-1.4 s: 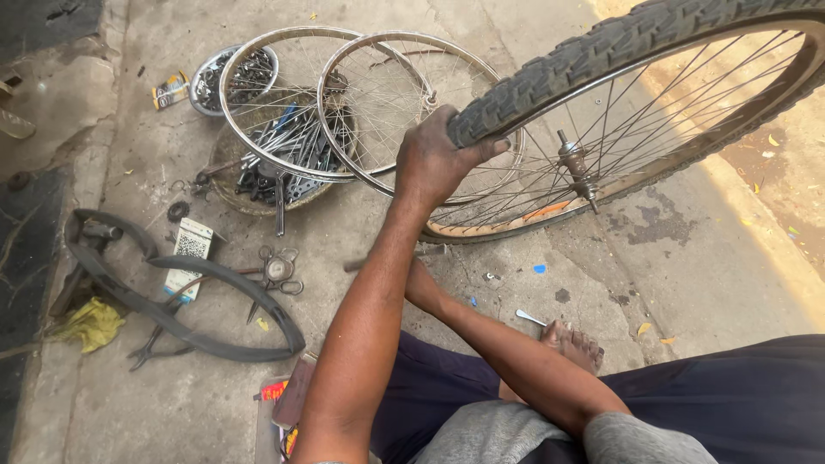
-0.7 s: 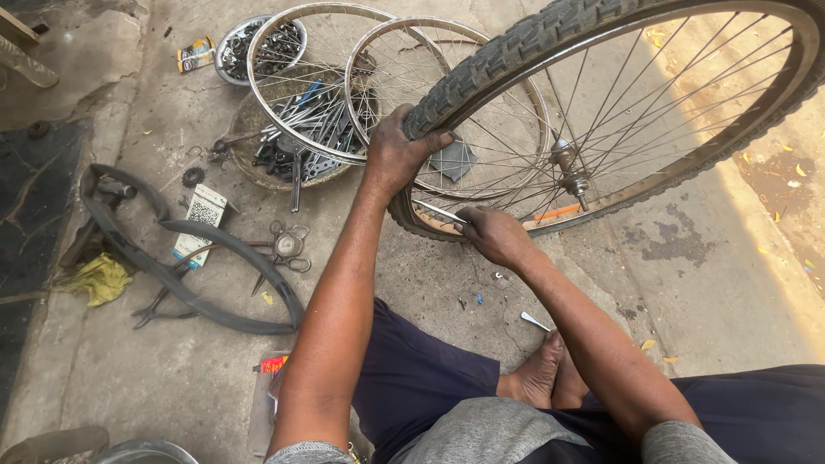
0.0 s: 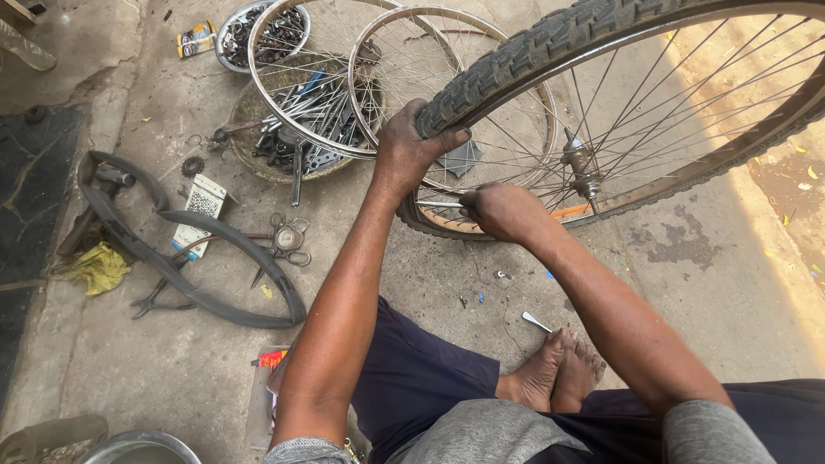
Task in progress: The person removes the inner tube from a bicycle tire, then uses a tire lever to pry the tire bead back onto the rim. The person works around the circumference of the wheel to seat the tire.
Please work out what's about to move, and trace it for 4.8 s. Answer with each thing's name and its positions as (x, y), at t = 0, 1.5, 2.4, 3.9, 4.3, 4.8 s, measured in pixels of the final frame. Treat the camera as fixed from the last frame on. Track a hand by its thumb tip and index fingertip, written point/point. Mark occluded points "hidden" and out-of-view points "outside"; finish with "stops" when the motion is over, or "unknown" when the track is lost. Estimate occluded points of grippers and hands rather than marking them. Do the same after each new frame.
bicycle wheel with knobby black tire: (580, 162) (610, 173) (592, 171) (593, 163) (606, 155) (609, 159)
screwdriver with dark red handle: (456, 205) (443, 328) stops
small metal valve nut: (463, 302) (463, 302) (471, 290) (457, 230) hidden hidden
left hand: (473, 136)/(442, 118) (521, 130)/(486, 130) (497, 135)/(452, 107) (504, 120)/(456, 112) (533, 115)/(474, 105) (559, 116)/(496, 98)
right hand: (464, 211)/(469, 210) (475, 298)/(475, 298) (469, 291)/(468, 291) (466, 225)/(466, 218) (462, 218)/(453, 215) (457, 211)/(456, 207)

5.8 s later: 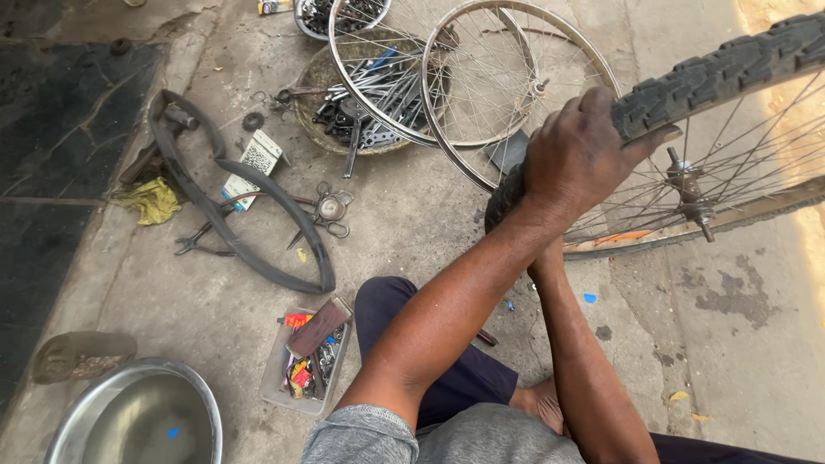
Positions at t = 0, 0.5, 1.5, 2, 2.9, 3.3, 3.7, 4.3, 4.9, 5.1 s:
bicycle wheel with knobby black tire: (688, 191) (682, 193) (682, 192) (681, 193) (687, 196) (685, 192) (688, 196) (695, 192) (709, 186) (710, 188)
left hand: (667, 145)/(604, 103) (667, 142)/(607, 117) (662, 146)/(604, 114) (663, 146)/(605, 114) (664, 145)/(603, 106) (662, 147)/(599, 105) (654, 145)/(594, 117) (642, 142)/(583, 116) (642, 129)/(578, 101) (643, 132)/(581, 97)
right hand: (519, 217)/(523, 207) (522, 215)/(525, 206) (526, 215)/(527, 206) (522, 217)/(526, 206) (521, 217)/(523, 208) (512, 222)/(516, 214) (527, 221)/(524, 223) (546, 263)/(546, 249) (545, 229)/(547, 219) (539, 220)/(543, 212)

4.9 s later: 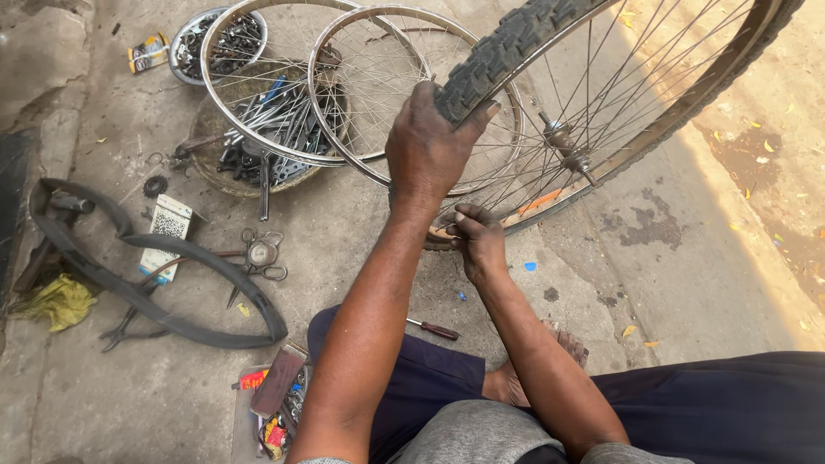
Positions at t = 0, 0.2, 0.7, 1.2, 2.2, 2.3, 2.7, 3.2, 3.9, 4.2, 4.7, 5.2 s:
small metal valve nut: hidden (450, 211) (440, 205) (440, 213) (439, 220) (438, 220) (438, 223) hidden hidden hidden hidden hidden
left hand: (495, 109)/(437, 96) (496, 112)/(439, 92) (495, 109)/(444, 97) (491, 110)/(441, 97) (485, 114)/(440, 96) (486, 117)/(441, 99) (488, 118)/(440, 98) (497, 123)/(451, 106) stops
right hand: (460, 216)/(460, 207) (450, 211)/(452, 202) (440, 204)/(446, 195) (442, 210)/(438, 201) (480, 243)/(473, 235) (464, 233)/(457, 227) (441, 219)/(438, 217) (427, 215)/(430, 209) (439, 211)/(432, 213) (439, 209)/(432, 218) (435, 217)/(434, 209) (436, 216)/(434, 214)

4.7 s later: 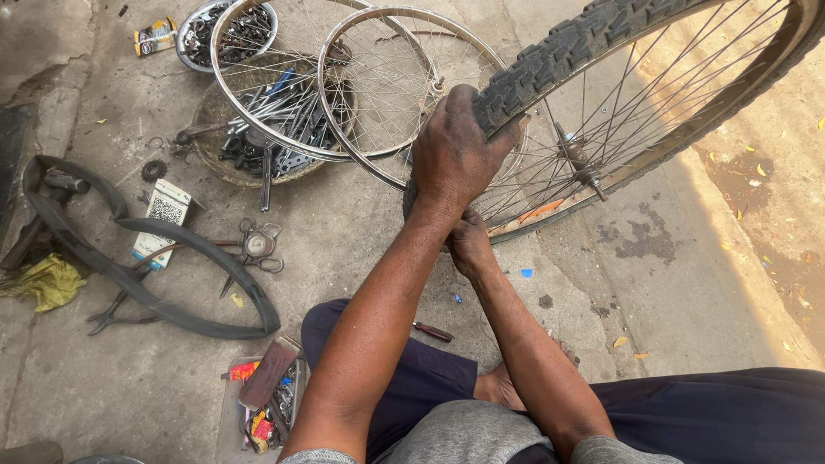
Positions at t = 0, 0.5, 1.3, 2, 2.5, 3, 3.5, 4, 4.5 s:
bicycle wheel with knobby black tire: (577, 159) (578, 160) (584, 157) (598, 150) (594, 152) (592, 153) (598, 150) (609, 150) (608, 152)
right hand: (441, 214)/(440, 206) (442, 213)/(440, 212) (445, 207)/(440, 213) (446, 205)/(440, 205) (452, 198)/(442, 202) (442, 207)/(438, 206) stops

